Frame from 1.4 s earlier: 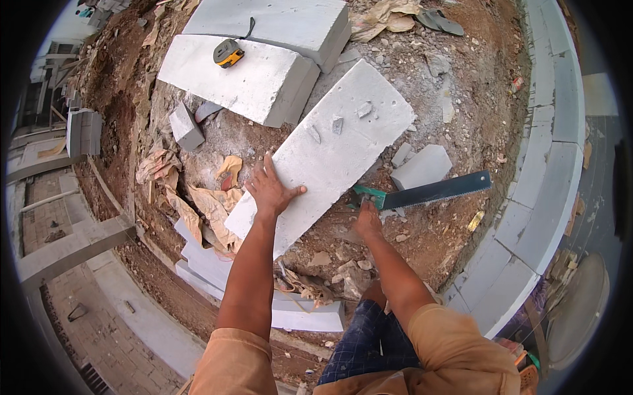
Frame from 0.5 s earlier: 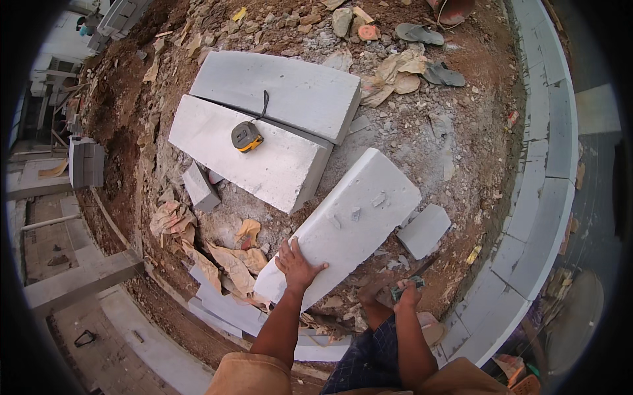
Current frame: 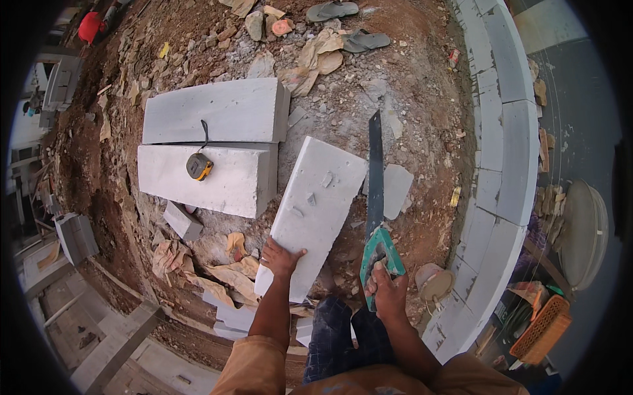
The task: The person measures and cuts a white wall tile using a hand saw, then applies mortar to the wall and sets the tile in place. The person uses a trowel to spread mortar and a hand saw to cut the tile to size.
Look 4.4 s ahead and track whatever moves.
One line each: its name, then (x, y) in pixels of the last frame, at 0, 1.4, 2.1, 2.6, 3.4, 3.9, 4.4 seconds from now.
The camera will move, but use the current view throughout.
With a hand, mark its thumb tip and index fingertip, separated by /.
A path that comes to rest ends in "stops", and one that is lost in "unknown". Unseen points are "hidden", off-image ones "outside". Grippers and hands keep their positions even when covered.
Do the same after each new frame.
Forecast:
white concrete block: (312, 215) (310, 212) (316, 210) (320, 210) (327, 196) stops
hand saw with green handle: (376, 212) (366, 188) (380, 185) (387, 150) (397, 166) (382, 148) (388, 148)
left hand: (306, 253)/(266, 239) (308, 249)/(268, 235) (320, 183)/(302, 144) (321, 183)/(305, 145) (330, 184)/(314, 144) stops
right hand: (377, 265)/(378, 267) (382, 199)/(379, 203) (398, 223)/(398, 220) (421, 159)/(414, 169) (449, 146)/(443, 166) (435, 129)/(434, 149) (435, 126)/(436, 146)

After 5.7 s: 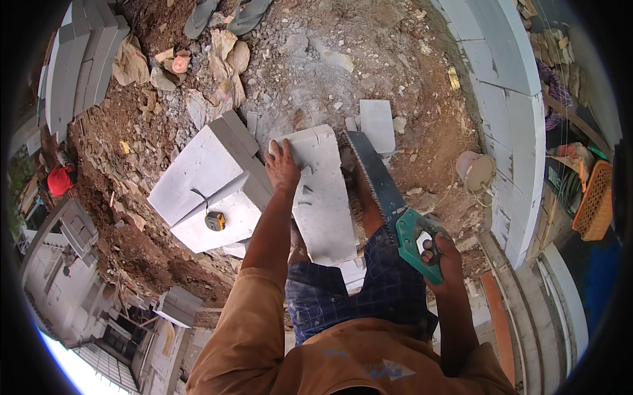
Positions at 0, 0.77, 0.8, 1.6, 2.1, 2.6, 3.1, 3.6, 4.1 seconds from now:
white concrete block: (318, 196) (320, 193) (322, 194) (312, 270) (271, 300) (255, 298) (277, 306) (298, 315) (321, 316)
hand saw with green handle: (388, 199) (403, 199) (403, 200) (442, 242) (338, 352) (304, 354) (358, 373) (366, 373) (391, 345)
left hand: (298, 170)/(285, 137) (307, 162)/(307, 137) (306, 165)/(306, 139) (285, 300)/(245, 247) (262, 313)/(210, 285) (242, 303)/(194, 281) (253, 316)/(210, 290) (281, 324)/(236, 303) (308, 326)/(274, 304)
right hand: (441, 232)/(434, 230) (450, 242)/(449, 233) (451, 246)/(450, 236) (470, 286)/(467, 285) (404, 387)/(400, 356) (360, 361)/(358, 353) (401, 375)/(401, 370) (407, 372)/(409, 367) (415, 350)/(416, 348)

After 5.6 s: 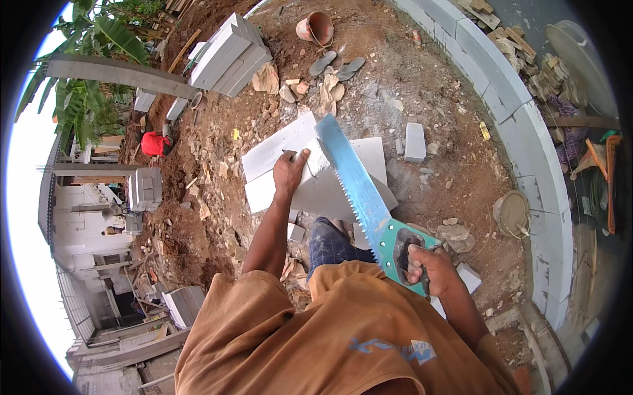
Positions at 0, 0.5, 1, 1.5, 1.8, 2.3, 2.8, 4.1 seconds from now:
white concrete block: (321, 186) (327, 182) (336, 185) (341, 186) (334, 194) (333, 196) (329, 205) (328, 203)
hand saw with green handle: (366, 202) (373, 209) (379, 204) (393, 172) (377, 203) (369, 198) (349, 194) (357, 201)
left hand: (309, 151)/(298, 158) (312, 146)/(298, 154) (316, 148)/(303, 155) (304, 159)/(299, 154) (308, 164)/(300, 160) stops
right hand: (415, 252)/(416, 251) (424, 248)/(428, 252) (400, 223)/(400, 199) (442, 230)/(442, 208) (442, 238)/(442, 244) (428, 237)/(429, 244) (405, 215)/(407, 219) (410, 241)/(409, 223)

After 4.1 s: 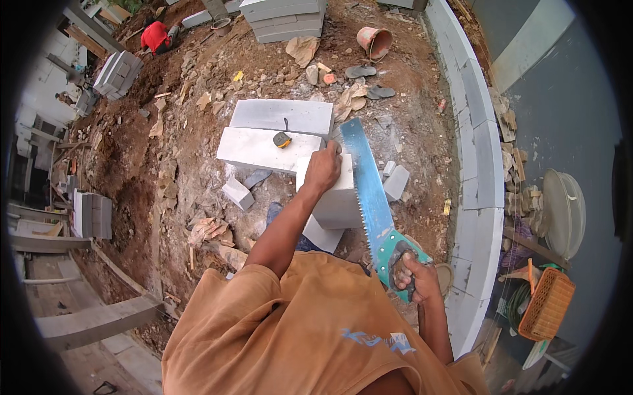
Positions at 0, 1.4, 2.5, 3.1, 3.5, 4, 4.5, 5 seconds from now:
white concrete block: (334, 196) (316, 188) (326, 201) (338, 193) (339, 193) (333, 196) (327, 193) (329, 201)
hand saw with green handle: (374, 207) (351, 191) (356, 196) (394, 227) (345, 145) (339, 149) stops
left hand: (336, 156)/(332, 149) (304, 153)/(299, 150) (326, 163)/(319, 158) (336, 178)/(322, 152) (325, 191)/(313, 155) (309, 173)/(293, 144) (295, 169)/(277, 145) (301, 194)/(278, 172)
right hand: (409, 259)/(406, 245) (392, 234)/(389, 231) (393, 241)/(394, 243) (395, 233)/(405, 219) (354, 176)/(361, 158) (409, 332)/(412, 333) (374, 322)/(374, 320) (418, 312)/(421, 310)

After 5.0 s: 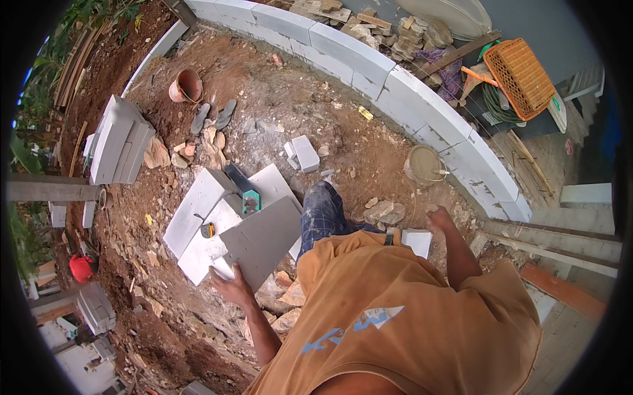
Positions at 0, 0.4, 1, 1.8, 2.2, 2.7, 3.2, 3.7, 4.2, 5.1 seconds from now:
white concrete block: (257, 243) (259, 230) (267, 218) (271, 242) (285, 226) (292, 217) (290, 196) (297, 154) (290, 70) (199, 27)
bucket of mortar: (423, 165) (423, 165) (423, 165) (423, 165) (420, 164) (416, 146) (360, 97) (280, 45) (240, 32) (194, 16)
left hand: (236, 263)/(210, 268) (268, 246)/(233, 256) (271, 251)/(236, 263) (261, 266)/(227, 285) (276, 248)/(240, 266) (300, 250)/(252, 257) (319, 218)/(280, 240) (323, 151)/(311, 182) (288, 69)/(277, 86) (207, 20)/(190, 33)
right hand: (426, 213)/(428, 207) (414, 168)/(417, 158) (440, 173)/(445, 168) (442, 187)/(440, 184) (432, 173)/(433, 171) (422, 145)/(423, 143) (361, 86)/(367, 84) (272, 31)/(276, 31) (225, 21)/(231, 21) (185, 8)/(191, 8)

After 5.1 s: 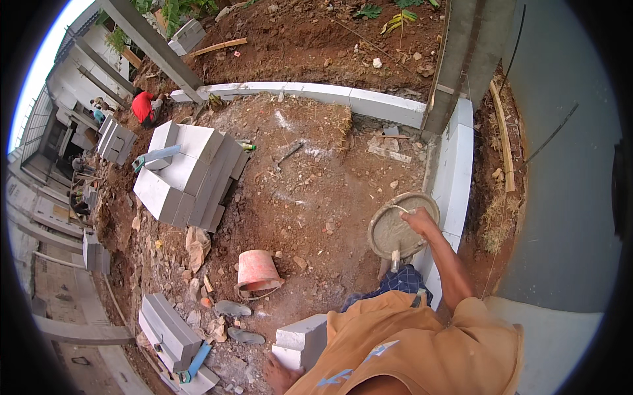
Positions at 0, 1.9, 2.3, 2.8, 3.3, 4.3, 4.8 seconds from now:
white concrete block: (302, 341) (310, 131) (302, 145) (313, 128) (311, 133) (314, 130) (305, 140)
bucket of mortar: (402, 226) (388, 154) stops
mortar trowel: (396, 258) (396, 258) (393, 167) (429, 138) (470, 112) (464, 135) (397, 160)
left hand: (305, 365)/(268, 349) (300, 129)/(270, 117) (286, 131)/(255, 121) (294, 132)/(267, 119) (286, 138)/(264, 119) (292, 130)/(268, 116) (291, 126)/(258, 118)
right hand: (404, 215)/(416, 219) (400, 137)/(405, 136) (392, 170)/(398, 172) (432, 151)/(434, 157) (463, 127)/(471, 130) (457, 142)/(463, 145) (401, 170)/(406, 170)

